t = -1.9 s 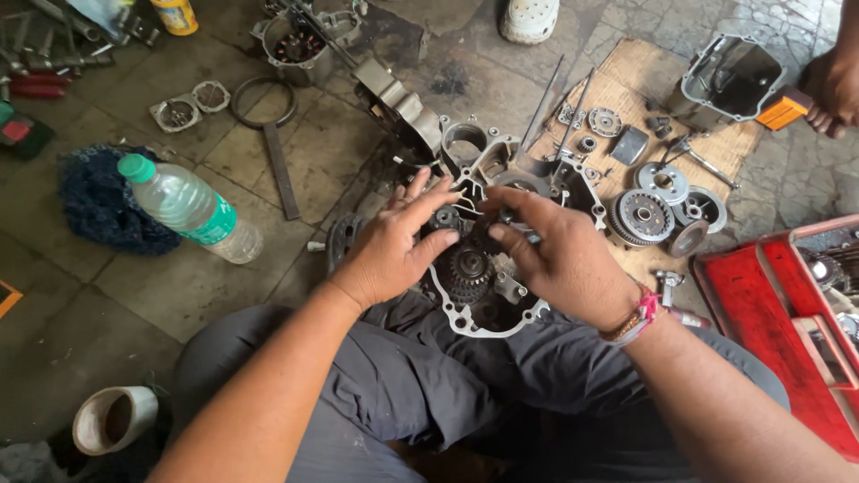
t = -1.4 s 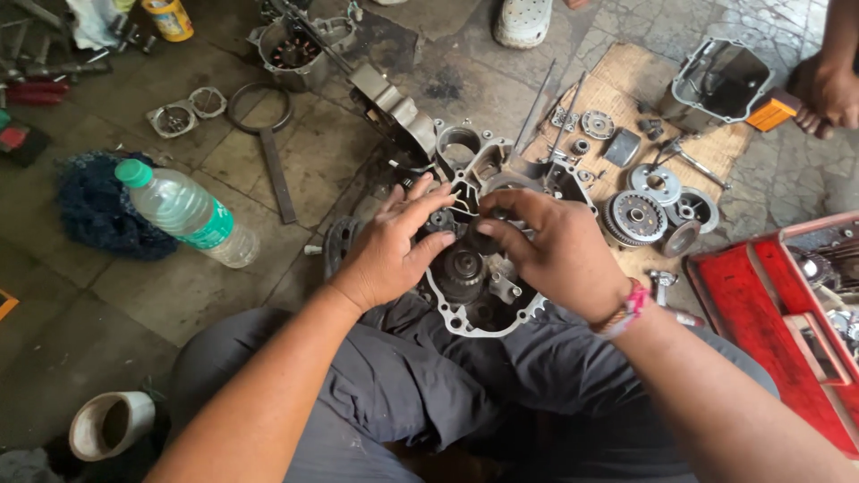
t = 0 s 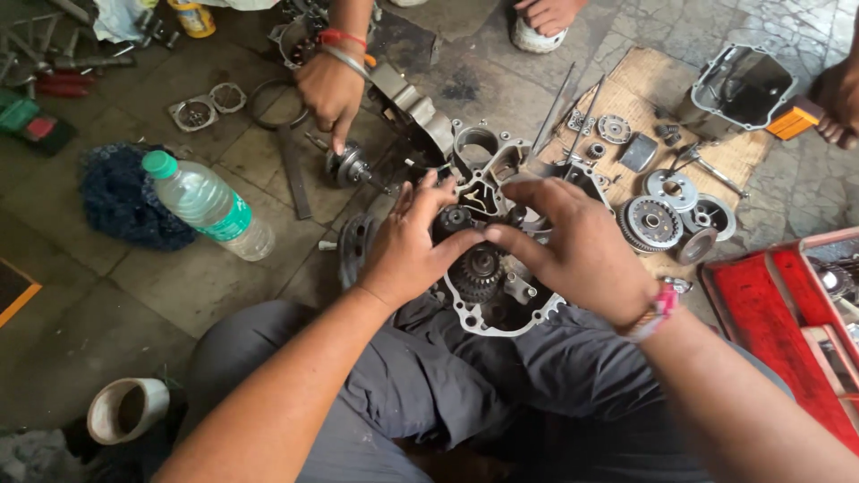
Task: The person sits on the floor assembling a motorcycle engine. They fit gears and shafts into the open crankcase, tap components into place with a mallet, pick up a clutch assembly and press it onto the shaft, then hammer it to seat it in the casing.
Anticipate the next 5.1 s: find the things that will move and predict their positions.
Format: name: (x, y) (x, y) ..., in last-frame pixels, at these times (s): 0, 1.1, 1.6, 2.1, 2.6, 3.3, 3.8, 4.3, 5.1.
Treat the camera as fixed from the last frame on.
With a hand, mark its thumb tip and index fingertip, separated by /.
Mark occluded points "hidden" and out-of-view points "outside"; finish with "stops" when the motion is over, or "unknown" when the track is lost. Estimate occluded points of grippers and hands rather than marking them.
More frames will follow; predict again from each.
open aluminium crankcase half with gears: (502, 248) (502, 248) (502, 248) (504, 242) (502, 241) (494, 242) (498, 247) (499, 245) (526, 245)
left hand: (478, 235)/(451, 198) (472, 231)/(457, 197) (470, 233)/(453, 199) (434, 264)/(439, 283) (414, 224)/(434, 229) (421, 198)/(442, 213) (416, 209)/(427, 216) (397, 201)/(408, 212) (347, 203)/(340, 200)
right hand: (492, 237)/(511, 195) (492, 234)/(497, 205) (482, 229)/(521, 210) (578, 161)/(586, 155) (577, 222)/(567, 222) (589, 248)/(567, 250) (589, 234)/(570, 245) (626, 235)/(598, 237) (717, 235)/(695, 233)

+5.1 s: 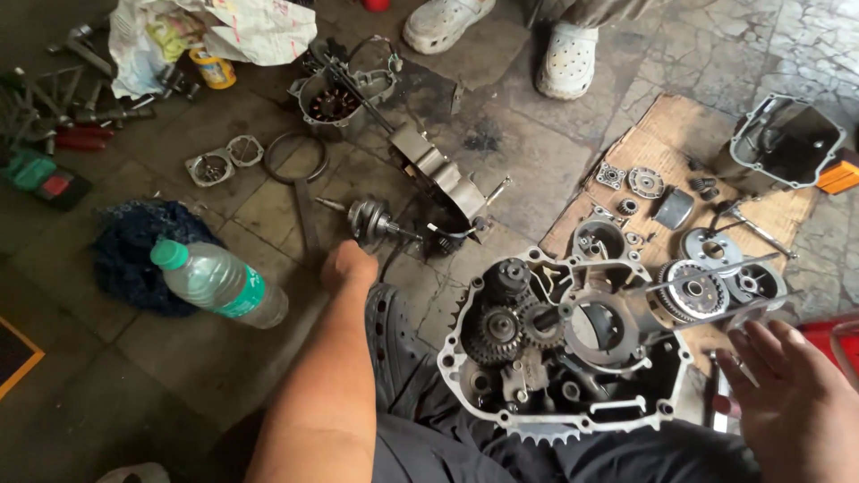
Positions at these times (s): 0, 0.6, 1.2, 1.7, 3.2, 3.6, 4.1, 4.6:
steel crankshaft with bearings and connecting rod: (369, 220) (369, 220) (375, 222) (381, 230) outside outside outside outside
left hand: (366, 258)/(358, 254) (371, 235)/(351, 233) (366, 211)/(355, 215) (367, 196)/(351, 208) (398, 406)/(403, 459) (402, 421)/(402, 473) (436, 466)/outside outside
right hand: (796, 337)/(762, 321) (791, 336)/(759, 318) (791, 337)/(764, 323) (803, 332)/(778, 314) outside outside outside/(520, 480) outside

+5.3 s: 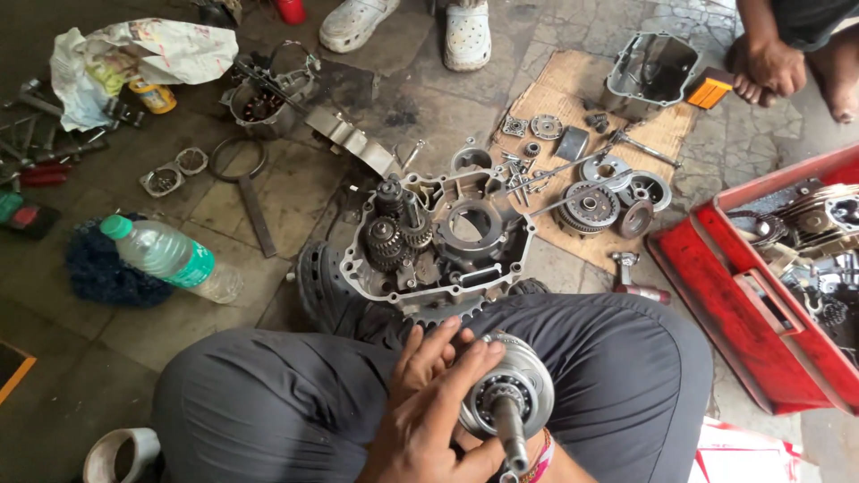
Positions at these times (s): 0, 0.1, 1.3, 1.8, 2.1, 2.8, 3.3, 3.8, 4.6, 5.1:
steel crankshaft with bearings and connecting rod: (505, 389) (508, 386) (514, 373) (522, 364) (523, 359) (521, 358) (515, 358) (514, 359) (519, 358) (507, 356)
left hand: (503, 432)/(475, 346) (509, 433)/(481, 340) (533, 409)/(510, 332) (538, 402)/(513, 317) (539, 395)/(509, 307) (529, 396)/(512, 309) (522, 394)/(516, 305) (519, 396)/(518, 305) (519, 395)/(513, 306) (541, 390)/(496, 312)
right hand: (473, 369)/(452, 343) (478, 362)/(456, 339) (487, 426)/(448, 407) (491, 341)/(455, 340) (453, 404)/(440, 347) (454, 403)/(437, 349) (465, 407)/(450, 361) (472, 439)/(459, 394) (463, 385)/(447, 335) (525, 318)/(484, 318)

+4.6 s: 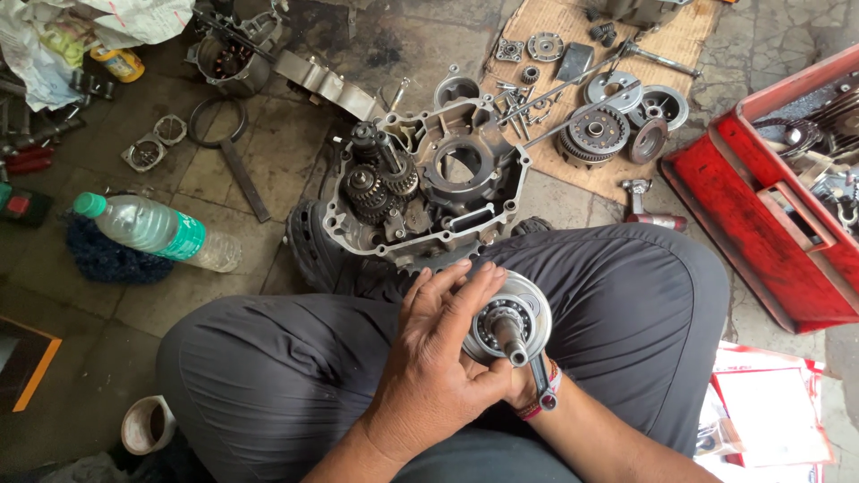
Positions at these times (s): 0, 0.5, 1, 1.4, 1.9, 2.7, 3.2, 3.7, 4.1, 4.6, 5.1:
steel crankshaft with bearings and connecting rod: (506, 319) (494, 319) (511, 313) (557, 222) (574, 214) (546, 257) (517, 344) (523, 323) (520, 332) (513, 325) (508, 156)
left hand: (502, 358)/(487, 266) (526, 352)/(471, 274) (523, 353)/(468, 284) (551, 274)/(515, 185) (586, 247)/(539, 163) (461, 248)/(497, 230) (456, 283)/(520, 278) (467, 285)/(515, 270) (440, 299)/(519, 287) (484, 282)/(517, 284) (452, 235)/(483, 253)
right hand: (454, 350)/(437, 300) (517, 276)/(472, 280) (539, 255)/(490, 256) (614, 169)/(532, 157) (617, 173)/(553, 168) (680, 201)/(537, 169) (545, 385)/(497, 276) (650, 272)/(582, 251) (651, 255)/(589, 259) (699, 304)/(646, 312) outside/(635, 91)

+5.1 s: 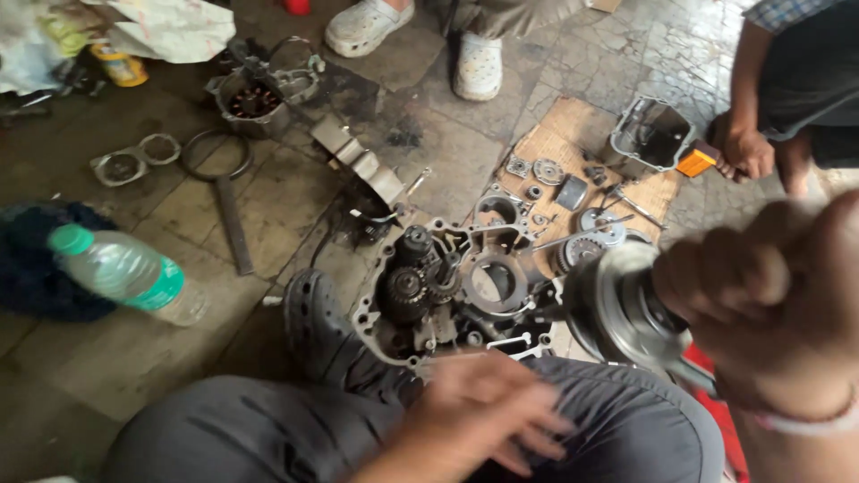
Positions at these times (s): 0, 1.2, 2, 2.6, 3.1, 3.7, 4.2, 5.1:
steel crankshaft with bearings and connecting rod: (620, 306) (490, 247) (495, 249) (509, 257) (534, 259) (526, 274) stops
left hand: (525, 361)/(538, 378) (388, 276)/(386, 242) (393, 273)/(387, 239) (392, 272)/(383, 233) (531, 257)/(524, 175) (544, 257)/(536, 225) (543, 256)/(530, 230) (543, 259)/(531, 238)
right hand: (853, 213)/(771, 292) (518, 214)/(517, 265) (513, 215)/(507, 261) (524, 205)/(495, 240) (608, 259)/(604, 243) (586, 258)/(578, 249) (570, 241)/(562, 242) (576, 234)/(564, 232)

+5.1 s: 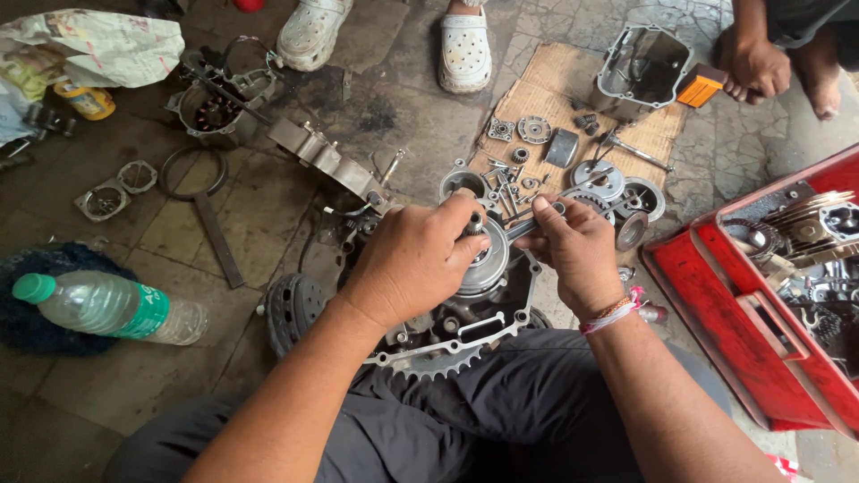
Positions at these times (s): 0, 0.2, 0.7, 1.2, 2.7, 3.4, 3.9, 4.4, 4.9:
steel crankshaft with bearings and connecting rod: (476, 254) (477, 253) (479, 254) (476, 254) (466, 266) (480, 258) (467, 262) (466, 261) (459, 260)
red-headed mallet with steel handle: (650, 314) (650, 314) (650, 314) (650, 314) (650, 314) (650, 314) (652, 329) (695, 315) (577, 270)
right hand: (542, 202)/(534, 200) (542, 201)/(535, 201) (542, 201)/(531, 204) (542, 201)/(532, 203) (433, 104)/(412, 115) (652, 405)/(656, 401) (698, 392)/(692, 379) (721, 358)/(696, 301) (590, 322)/(567, 271)

